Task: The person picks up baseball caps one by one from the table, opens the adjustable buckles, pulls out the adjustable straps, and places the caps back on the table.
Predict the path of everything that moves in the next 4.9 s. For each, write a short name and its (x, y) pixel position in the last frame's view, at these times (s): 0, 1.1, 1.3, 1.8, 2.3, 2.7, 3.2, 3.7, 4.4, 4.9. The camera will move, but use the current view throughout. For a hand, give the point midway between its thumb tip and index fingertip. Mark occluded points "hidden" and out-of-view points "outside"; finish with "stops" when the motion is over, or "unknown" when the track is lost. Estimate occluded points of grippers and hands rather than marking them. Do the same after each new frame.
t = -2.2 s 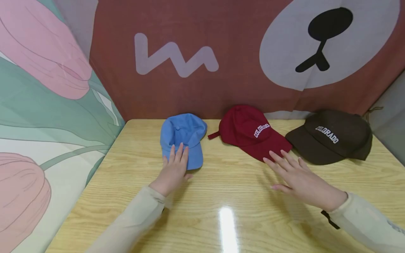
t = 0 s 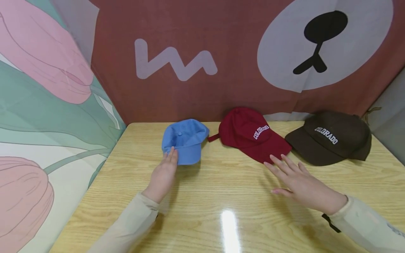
light blue baseball cap: (185, 140) (183, 139) (183, 141) (188, 142) (198, 147) (208, 154) (216, 159) (222, 163) (227, 166) (231, 167)
left hand: (173, 160) (158, 152) (156, 153) (157, 153) (163, 152) (169, 153) (176, 152) (182, 151) (189, 148) (196, 146)

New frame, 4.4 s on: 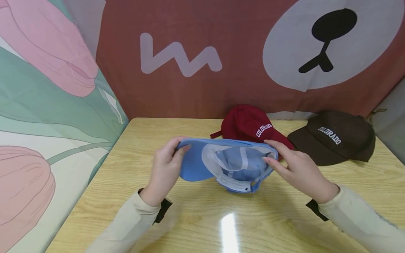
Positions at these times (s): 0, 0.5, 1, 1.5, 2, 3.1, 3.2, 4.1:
light blue baseball cap: (230, 163) (234, 164) (240, 159) (243, 151) (247, 151) (252, 159) (251, 160) (239, 165)
left hand: (193, 144) (200, 141) (199, 139) (192, 137) (217, 158) (237, 181) (236, 182) (227, 178)
right hand: (266, 153) (269, 150) (275, 144) (278, 141) (272, 140) (273, 131) (272, 131) (260, 133)

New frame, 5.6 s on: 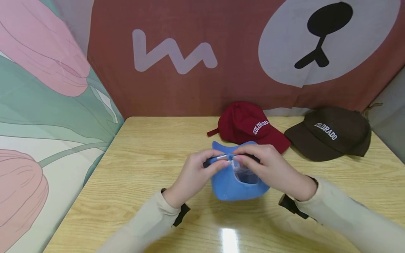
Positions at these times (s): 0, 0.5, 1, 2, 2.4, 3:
light blue baseball cap: (239, 173) (239, 157) (233, 143) (230, 135) (225, 131) (219, 138)
left hand: (231, 162) (230, 139) (221, 123) (219, 112) (220, 103) (225, 105)
right hand: (235, 159) (241, 131) (243, 106) (237, 98) (233, 92) (230, 98)

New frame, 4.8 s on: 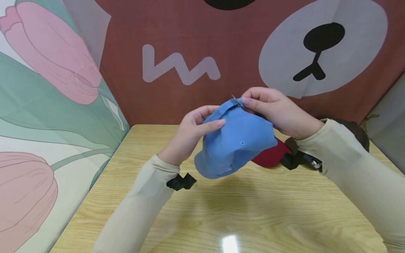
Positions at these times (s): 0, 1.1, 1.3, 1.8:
left hand: (226, 116) (226, 112) (226, 112) (223, 108)

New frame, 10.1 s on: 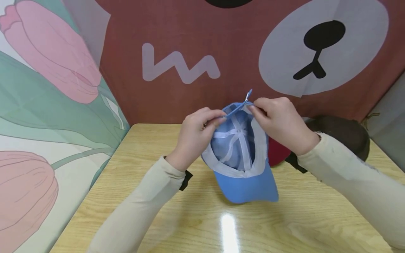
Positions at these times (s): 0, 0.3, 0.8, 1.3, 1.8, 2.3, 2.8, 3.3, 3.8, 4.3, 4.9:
light blue baseball cap: (240, 153) (236, 152) (237, 151) (238, 149) (242, 149) (239, 149) (236, 149) (240, 152) (234, 149) (238, 144) (239, 146)
left hand: (227, 118) (225, 116) (225, 119) (224, 118) (225, 119) (220, 120) (216, 121) (218, 125) (206, 118) (213, 131) (209, 141)

